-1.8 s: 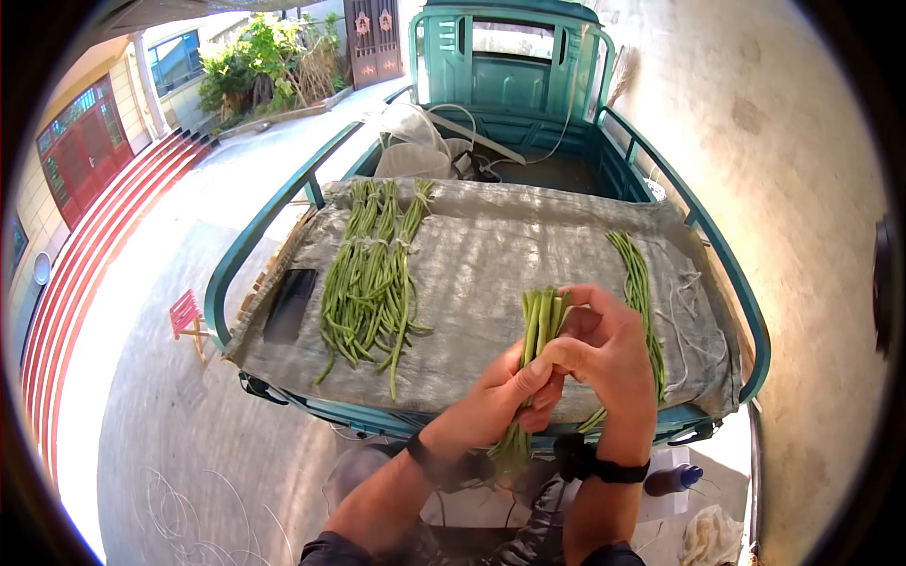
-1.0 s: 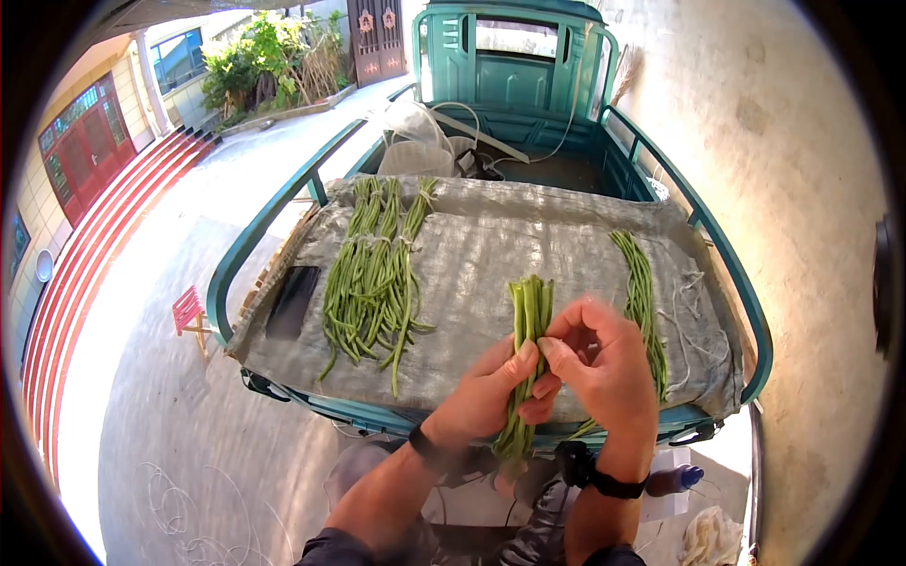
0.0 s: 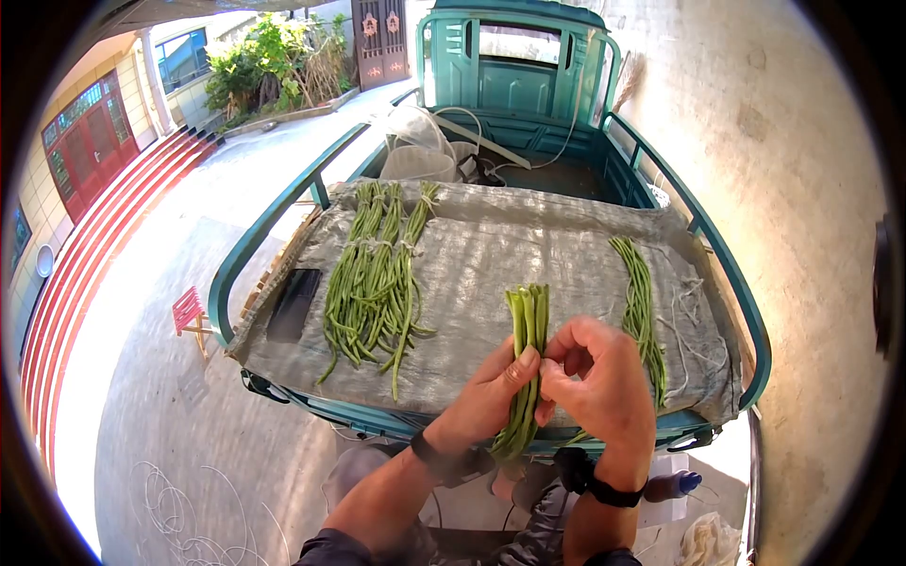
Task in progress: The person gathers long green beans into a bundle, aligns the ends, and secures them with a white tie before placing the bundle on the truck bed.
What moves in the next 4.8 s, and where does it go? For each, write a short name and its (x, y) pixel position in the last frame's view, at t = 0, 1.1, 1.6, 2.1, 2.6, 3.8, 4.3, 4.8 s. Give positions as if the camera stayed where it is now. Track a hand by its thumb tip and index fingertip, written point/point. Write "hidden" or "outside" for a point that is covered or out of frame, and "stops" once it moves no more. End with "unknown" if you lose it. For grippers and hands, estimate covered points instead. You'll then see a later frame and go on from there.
bundle of long green beans: (524, 368) (529, 361) (536, 365) (541, 370) (540, 370) (523, 372) (528, 378) (544, 376)
left hand: (530, 346)/(550, 352) (554, 362)/(556, 341) (560, 365)/(566, 342) (559, 374)/(573, 350) (557, 377)/(574, 342) (523, 370)/(548, 387) (537, 373)/(559, 385) (559, 384)/(570, 384)
right hand: (547, 366)/(557, 360) (545, 346)/(559, 345) (551, 360)/(564, 356) (568, 343)/(576, 335) (566, 339)/(572, 337) (563, 337)/(563, 335) (559, 349)/(561, 346) (603, 321)/(578, 310)

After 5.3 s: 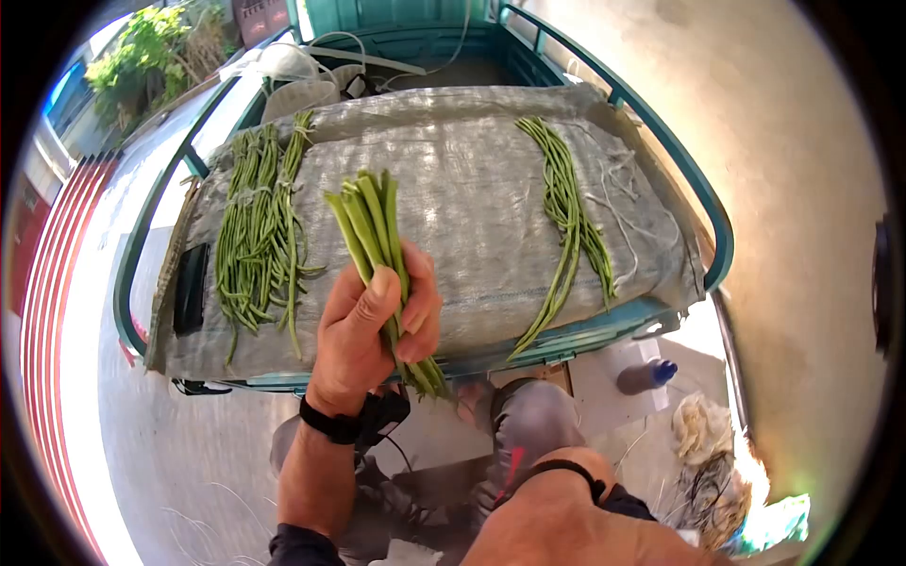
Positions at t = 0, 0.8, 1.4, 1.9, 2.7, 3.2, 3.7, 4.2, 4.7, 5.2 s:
bundle of long green beans: (385, 280) (347, 259) (337, 295) (371, 315) (415, 281) (415, 298) (435, 314) (422, 285) (421, 285) (410, 286)
left hand: (374, 269)/(424, 270) (347, 236)/(394, 247) (324, 282)/(396, 283) (349, 314)/(424, 306) (447, 288)/(432, 251) (452, 319)/(460, 292) (437, 308)/(483, 324) (426, 285)/(466, 303) (435, 280)/(457, 301) (419, 269)/(437, 290)
right hand: outside (427, 192)/(235, 290) (439, 180)/(420, 191) (413, 210)/(390, 194) (385, 251)/(411, 223) (403, 247)/(424, 238) (439, 251)/(452, 233) (461, 209)/(435, 183) (401, 242)/(413, 238) (406, 225)/(425, 246)

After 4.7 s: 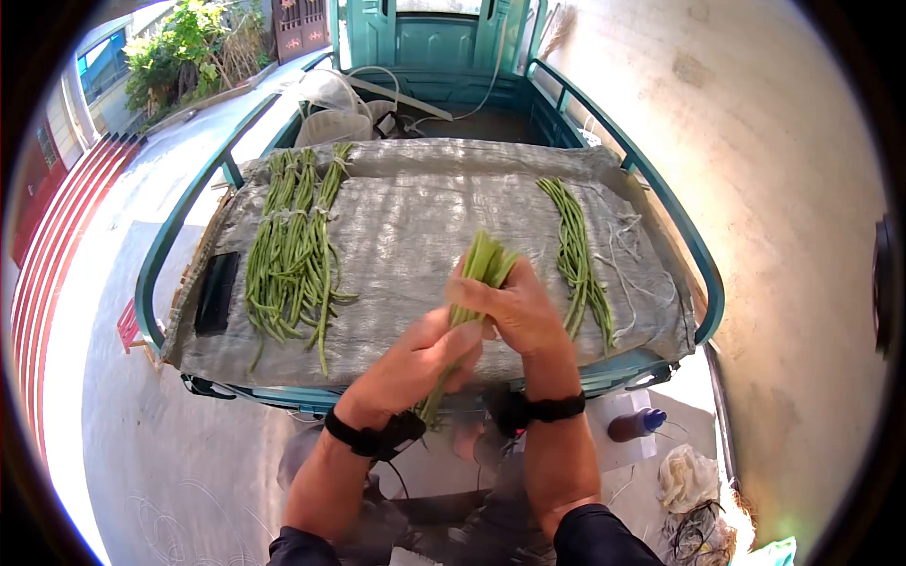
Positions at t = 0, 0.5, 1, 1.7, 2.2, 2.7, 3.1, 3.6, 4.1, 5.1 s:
bundle of long green beans: (462, 323) (453, 322) (393, 300) (392, 297) (377, 292) (418, 312) (445, 315) (465, 342) (473, 379) (411, 302)
white string tie: hidden hidden hidden (639, 259) (516, 273) (471, 270) (501, 269) (490, 316) (476, 358) (418, 279)
left hand: (477, 319)/(487, 339) (464, 309)/(472, 328) (398, 278)/(419, 295) (403, 277)/(420, 295) (379, 263)/(409, 281) (426, 287)/(457, 312) (464, 311)/(469, 333) (486, 357)/(473, 357) (483, 400)/(488, 409) (432, 283)/(425, 294)
right hand: (451, 286)/(457, 283) (457, 272)/(467, 291) (640, 281)/(646, 284) (653, 261)/(654, 270) (573, 273)/(584, 281) (521, 276)/(533, 282) (542, 272)/(557, 277) (506, 302)/(518, 296) (483, 307)/(476, 299) (459, 304)/(458, 305)

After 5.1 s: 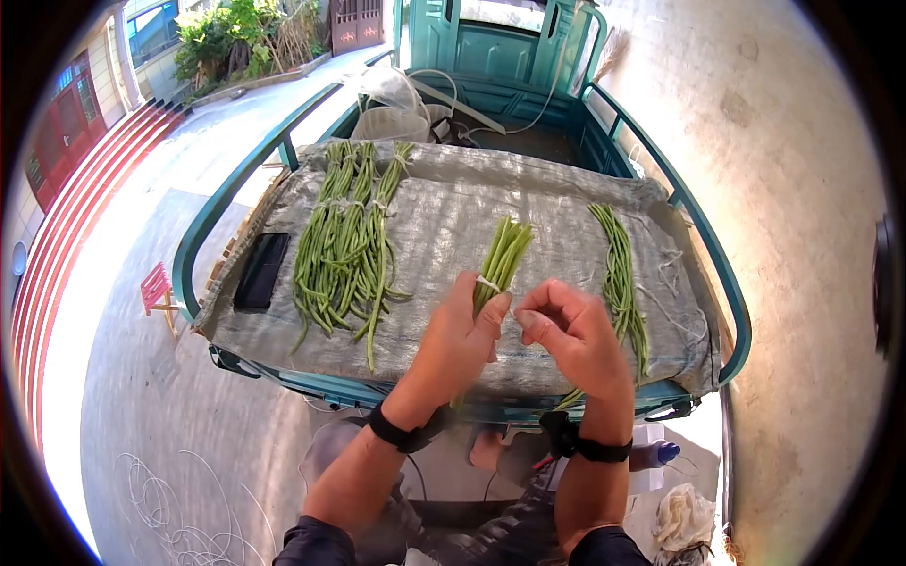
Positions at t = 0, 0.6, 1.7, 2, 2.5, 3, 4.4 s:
bundle of long green beans: (481, 308) (498, 308) (476, 345) (473, 350) (469, 350) (468, 352) (475, 353)
white string tie: (491, 287) (508, 295) (496, 284) (494, 286) (482, 294) (485, 289) (493, 287)
left hand: (505, 293)/(494, 303) (514, 307)/(500, 284) (492, 297)/(490, 290) (485, 293)/(480, 296) (467, 290)/(469, 288) (483, 294)/(475, 285) (492, 299)/(488, 292)
right hand: (529, 317)/(526, 317) (536, 314)/(535, 312) (504, 282)/(508, 285) (500, 285)/(501, 281) (502, 302)/(492, 294) (498, 298)/(490, 290) (496, 266)/(491, 260)

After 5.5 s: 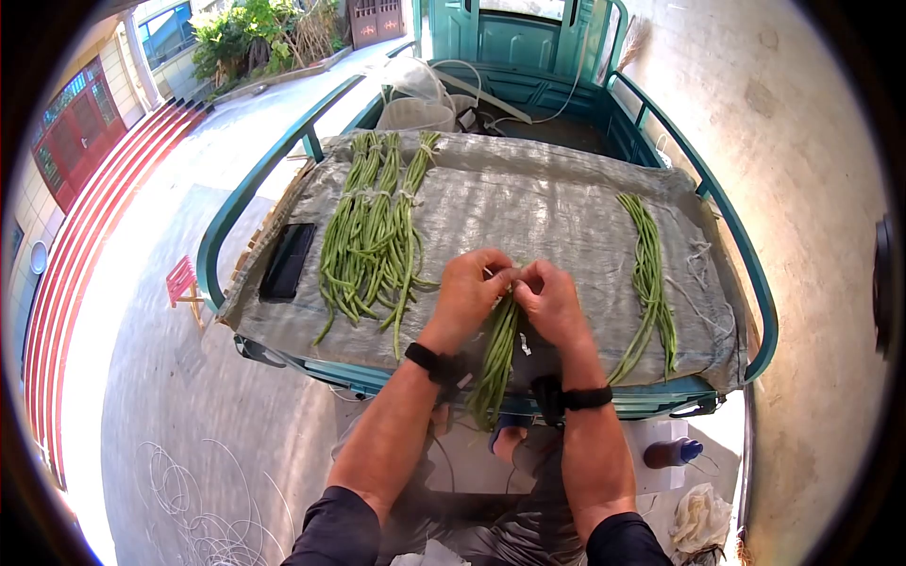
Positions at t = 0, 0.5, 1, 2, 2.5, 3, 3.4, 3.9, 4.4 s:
left hand: (515, 273)/(510, 271) (516, 272)/(509, 271) (513, 272)/(508, 270) (498, 277)/(499, 265) (506, 287)/(509, 280) (508, 292)/(504, 281) (502, 287)/(500, 277) (483, 269)/(493, 265) (496, 279)/(508, 273)

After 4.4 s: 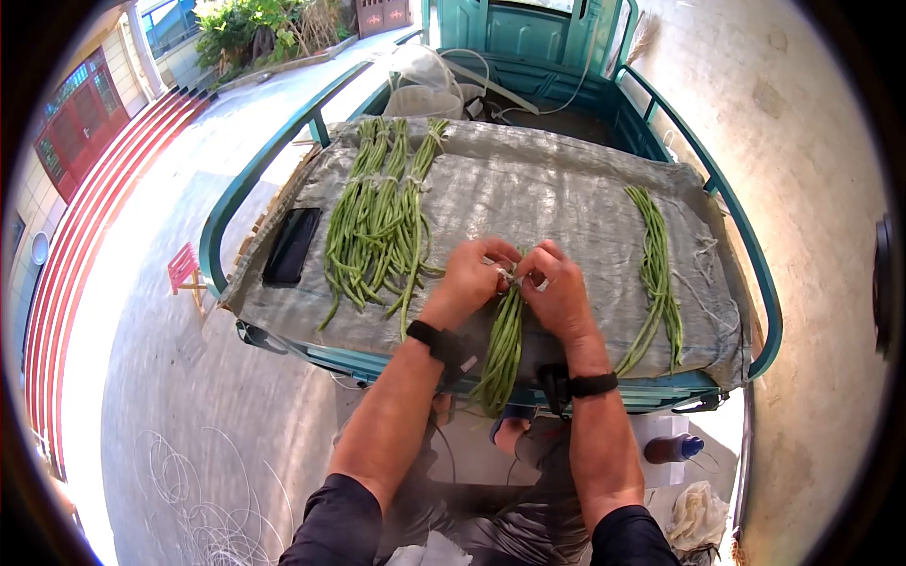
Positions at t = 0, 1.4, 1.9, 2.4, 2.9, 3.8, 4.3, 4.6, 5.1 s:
bundle of long green beans: (505, 334) (507, 332) (509, 325) (575, 281) (629, 280) (618, 291) (633, 284) (637, 279) (651, 282)
white string tie: (511, 276) (518, 283) (518, 276) (612, 248) (660, 234) (667, 186) (676, 191) (684, 193) (709, 196)
left hand: (505, 266)/(517, 261) (498, 267)/(496, 262) (500, 260)/(505, 260) (505, 227)/(553, 244) (593, 320)/(615, 324) (573, 290)/(608, 341) (591, 336)/(606, 332) (589, 336)/(598, 292) (585, 333)/(589, 301)
right hand: (526, 278)/(525, 271) (534, 294)/(536, 288) (514, 288)/(531, 307) (593, 258)/(574, 269) (649, 235)/(631, 238) (664, 208)/(633, 208) (673, 212)/(640, 208) (675, 211)/(643, 204) (707, 216)/(671, 204)

